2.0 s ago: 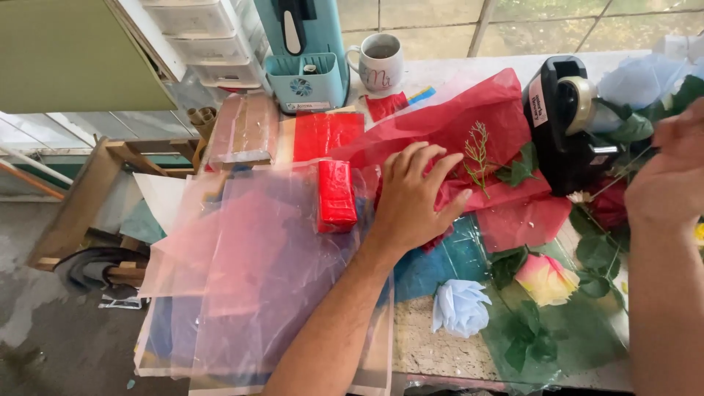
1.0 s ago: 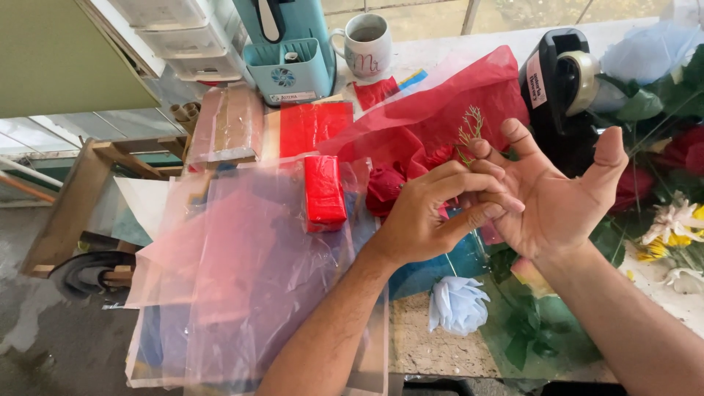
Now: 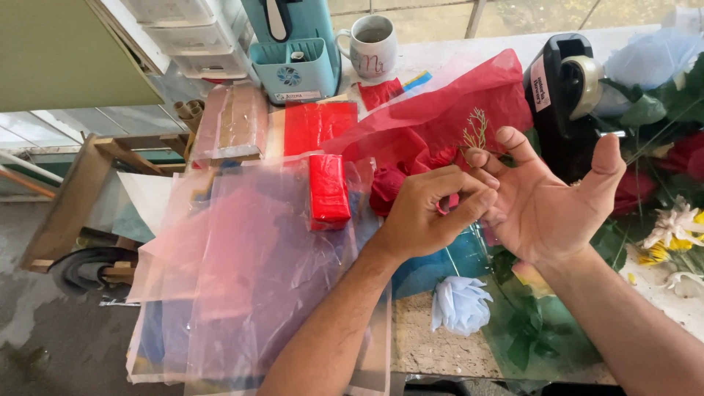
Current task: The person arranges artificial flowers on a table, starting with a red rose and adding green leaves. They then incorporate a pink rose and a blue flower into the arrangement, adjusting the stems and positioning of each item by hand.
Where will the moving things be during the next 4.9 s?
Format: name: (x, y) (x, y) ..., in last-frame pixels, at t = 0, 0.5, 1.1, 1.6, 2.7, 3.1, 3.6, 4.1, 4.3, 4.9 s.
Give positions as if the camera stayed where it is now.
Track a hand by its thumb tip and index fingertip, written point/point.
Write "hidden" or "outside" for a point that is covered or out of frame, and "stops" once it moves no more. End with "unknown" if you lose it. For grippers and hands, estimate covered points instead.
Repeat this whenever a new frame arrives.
red rose: hidden hidden (416, 221) (474, 171) (440, 138) (439, 136) (457, 148) (462, 152) (461, 150) (402, 116)
left hand: (490, 199)/(491, 202) (468, 179)/(472, 193) (366, 127)/(384, 141) (451, 166)/(450, 142) (445, 144)/(438, 139) (437, 151)/(437, 131) (452, 163)/(454, 149) (456, 168)/(457, 154) (454, 164)/(456, 150) (397, 126)/(405, 128)
right hand: (615, 143)/(502, 142) (612, 141)/(508, 142) (424, 241)/(411, 204) (487, 159)/(484, 155) (491, 172)/(479, 147) (515, 180)/(518, 114) (539, 183)/(531, 117) (545, 178)/(536, 112) (548, 178)/(536, 113) (468, 184)/(473, 163)

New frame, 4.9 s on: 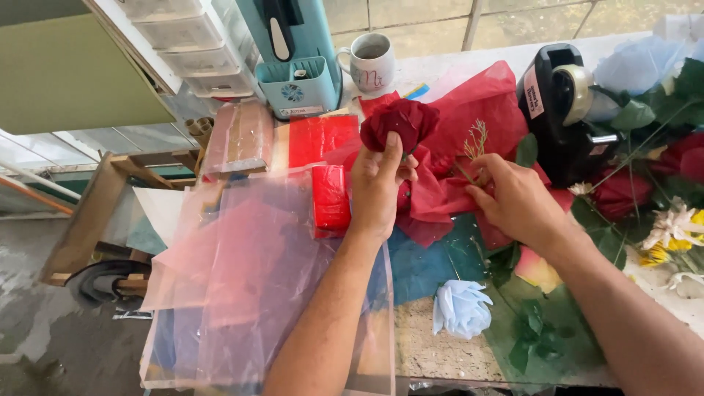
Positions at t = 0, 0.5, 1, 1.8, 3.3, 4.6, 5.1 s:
red rose: (399, 125) (395, 125) (386, 122) (378, 122) (411, 137) stops
thin yellow-green sprig: (475, 143) (472, 130) (477, 122) (411, 135) stops
green stem with leaves: (526, 151) hidden hidden hidden (484, 154) stops
left hand: (395, 135)/(404, 136) (399, 138)/(402, 129) (386, 135)/(395, 136) (376, 130)/(388, 141) (422, 153)/(422, 141) stops
right hand: (468, 190)/(472, 169) (479, 168)/(492, 141) (493, 159)/(510, 127) (494, 183)/(498, 165) (495, 161)/(493, 151) stops

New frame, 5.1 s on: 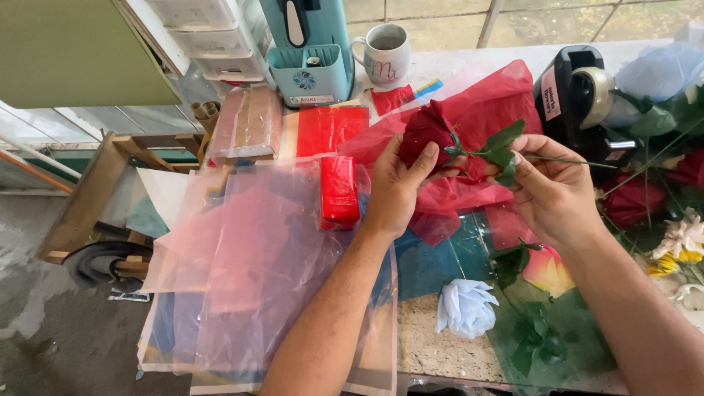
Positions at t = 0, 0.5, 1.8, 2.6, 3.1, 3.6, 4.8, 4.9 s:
red rose: (426, 134) (429, 136) (440, 152) (446, 161) (631, 201) hidden (636, 223) (636, 223)
green stem with leaves: (500, 152) (501, 151) (506, 157) (508, 158) (658, 132) hidden (604, 177) (604, 177)
left hand: (434, 148)/(440, 137) (439, 153)/(434, 144) (457, 167)/(451, 159) (462, 176)/(458, 157) (420, 144)/(422, 142) (402, 162)/(398, 146) (381, 129)/(400, 128) (388, 130)/(403, 131)
right hand: (513, 159)/(511, 150) (509, 159)/(510, 147) (511, 160)/(517, 159) (505, 162)/(518, 156) (677, 94)/(672, 67) unknown

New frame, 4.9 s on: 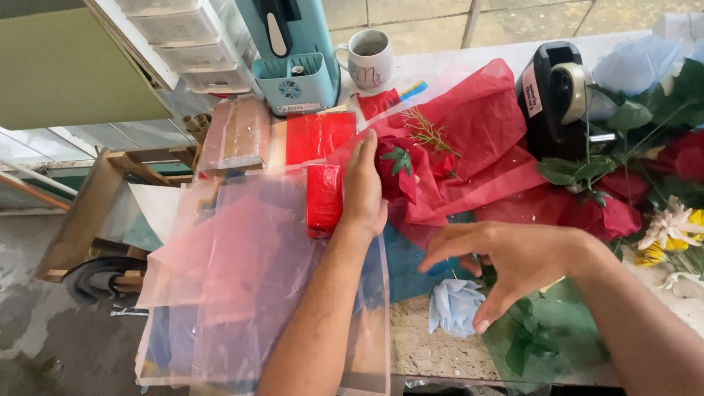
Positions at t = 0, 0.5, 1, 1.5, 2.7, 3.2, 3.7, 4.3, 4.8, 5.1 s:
green stem with leaves: (529, 333) (529, 333) (526, 330) (488, 282) (433, 150) (414, 157) (433, 159) (440, 164) stops
light blue rose head: (455, 307) (436, 244) (403, 259) stops
left hand: (371, 133)/(387, 134) (394, 136)/(394, 132) (405, 148)/(397, 139) (417, 149)/(403, 134) (413, 150)/(416, 138) (396, 147)/(397, 137) (414, 160)/(412, 145) (381, 138)/(383, 129) (406, 140)/(390, 124) (406, 138)/(392, 126)
right hand: (473, 322)/(425, 276) (451, 246)/(446, 225) (459, 257)/(482, 259) (473, 192)/(473, 211) (506, 173)/(496, 167) (494, 188)/(452, 165) (468, 216)/(440, 218) (470, 175)/(474, 183) (472, 182)/(453, 172) (473, 181)/(453, 171)

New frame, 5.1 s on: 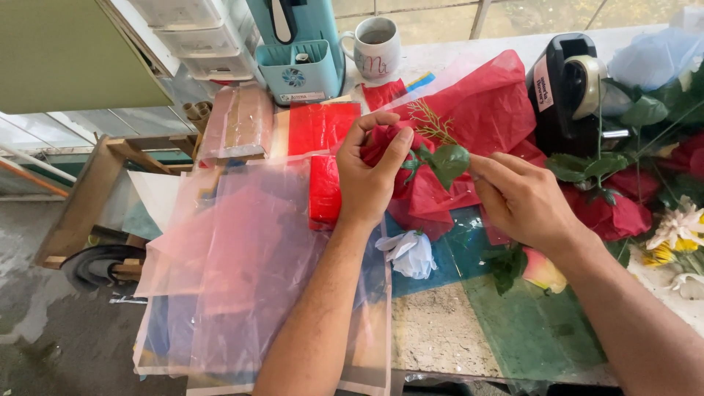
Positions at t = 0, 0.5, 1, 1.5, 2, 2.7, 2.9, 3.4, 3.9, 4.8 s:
red rose: (388, 150) (389, 149) (391, 148) (407, 162) (425, 170) (425, 158) (428, 162) (424, 159) (427, 156) (688, 44)
green stem with leaves: (448, 163) (450, 163) (446, 164) (456, 173) (460, 183) (453, 178) (454, 184) (448, 184) (478, 162) (634, 110)
left hand: (416, 130)/(401, 117) (414, 130)/(398, 117) (418, 136)/(407, 127) (426, 149)/(427, 149) (443, 164)/(441, 166) (417, 151)/(427, 166) (424, 157)/(431, 170) (426, 154)/(432, 168) (405, 159)/(402, 118) (437, 153)/(429, 126)
right hand: (482, 177)/(461, 166) (481, 178)/(459, 166) (481, 174)/(459, 161) (475, 182)/(476, 187) (470, 194)/(481, 216) (461, 191)/(474, 212) (463, 196)/(480, 219) (461, 195)/(477, 215) (497, 174)/(488, 177) (635, 106)/(644, 101)

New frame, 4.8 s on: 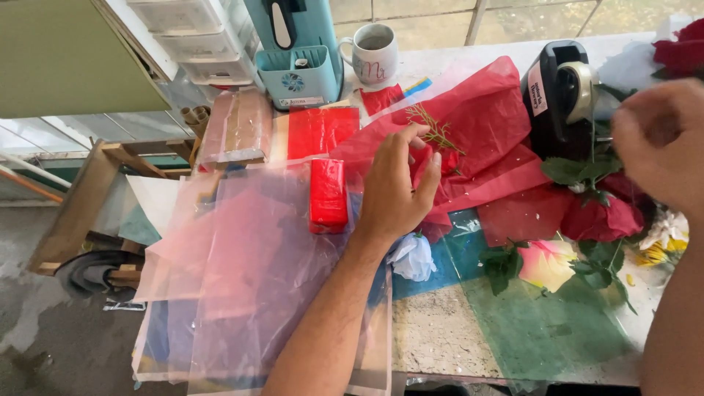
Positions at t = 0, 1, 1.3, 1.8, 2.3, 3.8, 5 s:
pink and yellow rose: (547, 264) (547, 264) (552, 277) (514, 197) (515, 241) (524, 163) (537, 147)
small green leaf cluster: (502, 265) (502, 265) (502, 265) (502, 265) (470, 251) (467, 182) (480, 173)
left hand: (436, 156)/(428, 130) (438, 167)/(439, 156) (430, 168)/(428, 147) (420, 187)/(415, 187) (466, 233)/(481, 214) (463, 168)/(459, 187) (463, 183)/(470, 164)
right hand: (628, 111)/(636, 106) (520, 250)/(510, 227) (535, 263)/(513, 252) (525, 164)/(503, 163) (512, 215)/(485, 217) (499, 191)/(489, 157) (521, 163)/(504, 155)

